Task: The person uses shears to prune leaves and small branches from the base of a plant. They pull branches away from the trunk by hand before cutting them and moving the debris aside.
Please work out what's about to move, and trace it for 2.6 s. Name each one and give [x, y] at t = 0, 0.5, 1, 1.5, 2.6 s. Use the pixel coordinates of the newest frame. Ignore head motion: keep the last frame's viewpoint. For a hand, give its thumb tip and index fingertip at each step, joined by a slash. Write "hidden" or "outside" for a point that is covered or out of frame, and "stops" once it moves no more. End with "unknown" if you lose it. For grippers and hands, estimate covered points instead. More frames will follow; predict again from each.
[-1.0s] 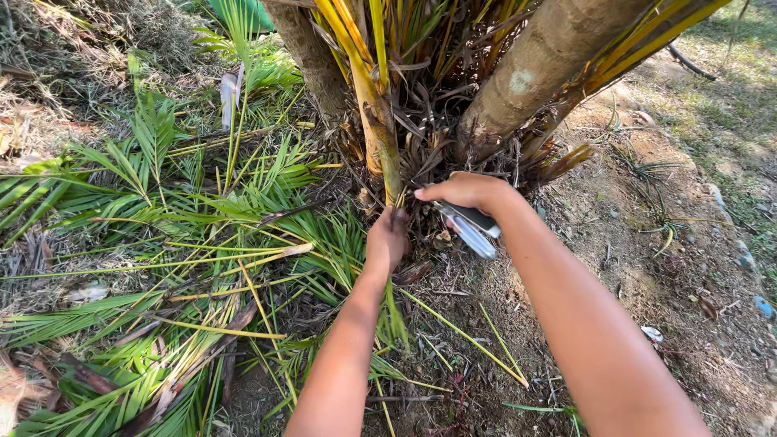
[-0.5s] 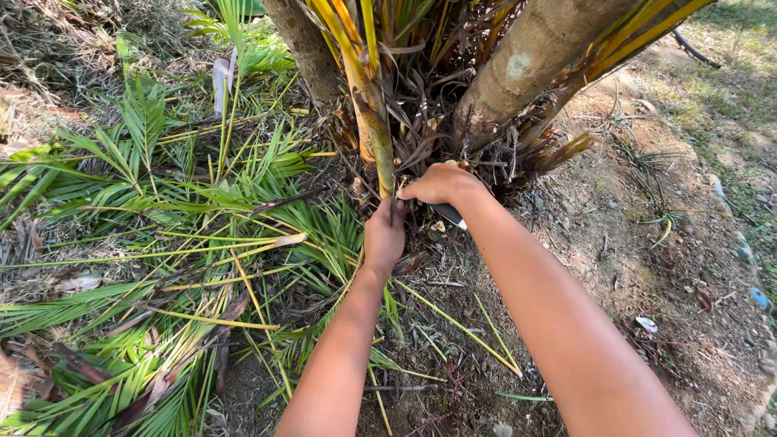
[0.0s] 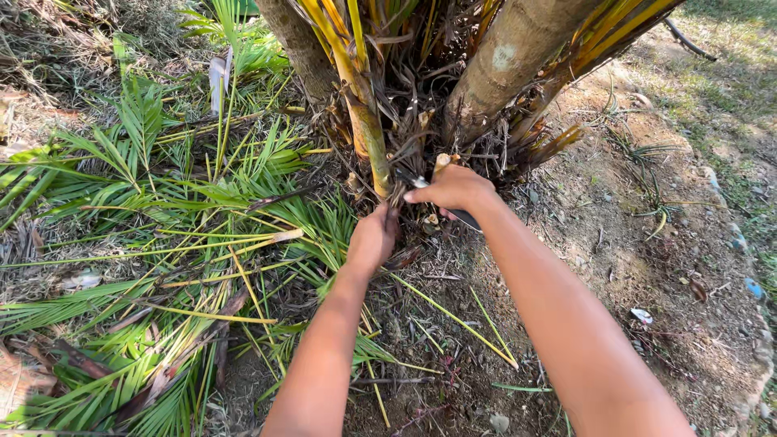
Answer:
pruning shears: [444, 204] [481, 232] [471, 242] [482, 238] [474, 222]
green palm frond: [364, 318] [308, 244] [352, 256] [245, 306] [112, 390]
left hand: [393, 215]/[390, 214] [394, 203]/[386, 202] [403, 199]/[408, 174] [334, 219]/[335, 217] [269, 219]/[261, 216]
right hand: [411, 200]/[438, 206] [452, 232]/[468, 223] [444, 241]/[457, 232] [456, 246]/[467, 233] [443, 230]/[459, 217]

